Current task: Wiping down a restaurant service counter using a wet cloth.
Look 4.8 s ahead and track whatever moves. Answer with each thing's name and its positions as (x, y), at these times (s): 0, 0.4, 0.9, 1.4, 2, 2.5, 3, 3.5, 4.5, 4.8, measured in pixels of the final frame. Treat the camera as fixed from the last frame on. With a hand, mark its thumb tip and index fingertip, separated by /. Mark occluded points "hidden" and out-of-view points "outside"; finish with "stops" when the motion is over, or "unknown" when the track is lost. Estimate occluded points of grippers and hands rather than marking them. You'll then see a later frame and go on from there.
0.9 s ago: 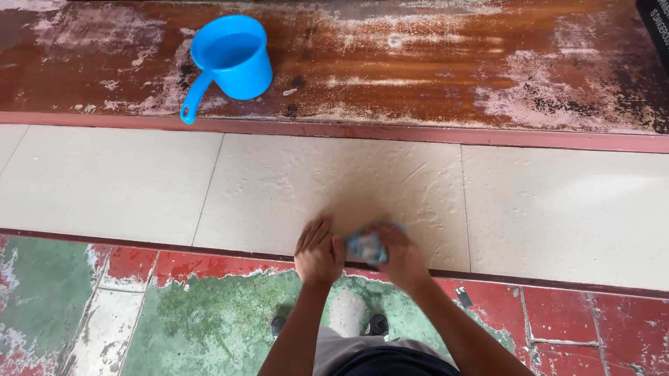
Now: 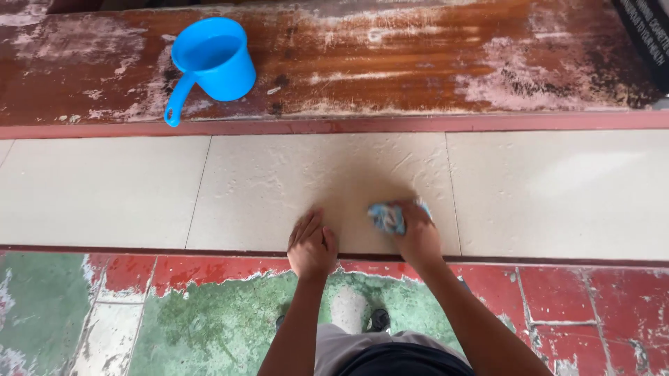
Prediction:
blue and white cloth: (391, 217) (393, 218) (398, 219) (398, 236) (418, 209) (416, 209) (434, 193) (437, 159) (423, 166) (399, 159)
left hand: (322, 226)/(323, 223) (326, 226)/(326, 232) (389, 235)/(376, 219) (390, 241)/(382, 214) (393, 241)/(383, 213) (402, 219)/(389, 195) (423, 218)/(412, 177) (446, 220)/(419, 176) (436, 208)/(411, 200) (394, 161)/(387, 162)
right hand: (388, 227)/(395, 205) (391, 225)/(394, 208) (398, 231)/(401, 210) (402, 252)/(400, 223) (420, 220)/(420, 199) (425, 222)/(417, 195) (433, 204)/(432, 181) (438, 170)/(448, 147) (422, 174)/(422, 155) (404, 172)/(400, 153)

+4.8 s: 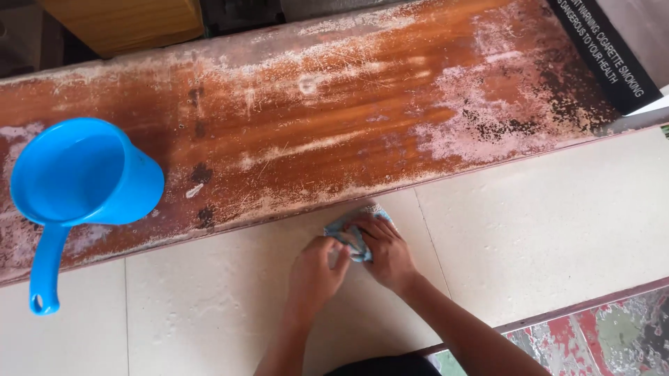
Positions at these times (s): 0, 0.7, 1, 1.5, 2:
blue and white cloth: (353, 236) (322, 239) (337, 238) (344, 254) (342, 276)
left hand: (349, 251)/(340, 249) (302, 247)/(298, 237) (300, 248)/(298, 241) (296, 250)/(296, 243) (296, 253)/(297, 246)
right hand: (362, 251)/(353, 230) (325, 248)/(317, 227) (341, 244)/(335, 226) (349, 262)/(340, 241) (349, 285)/(337, 261)

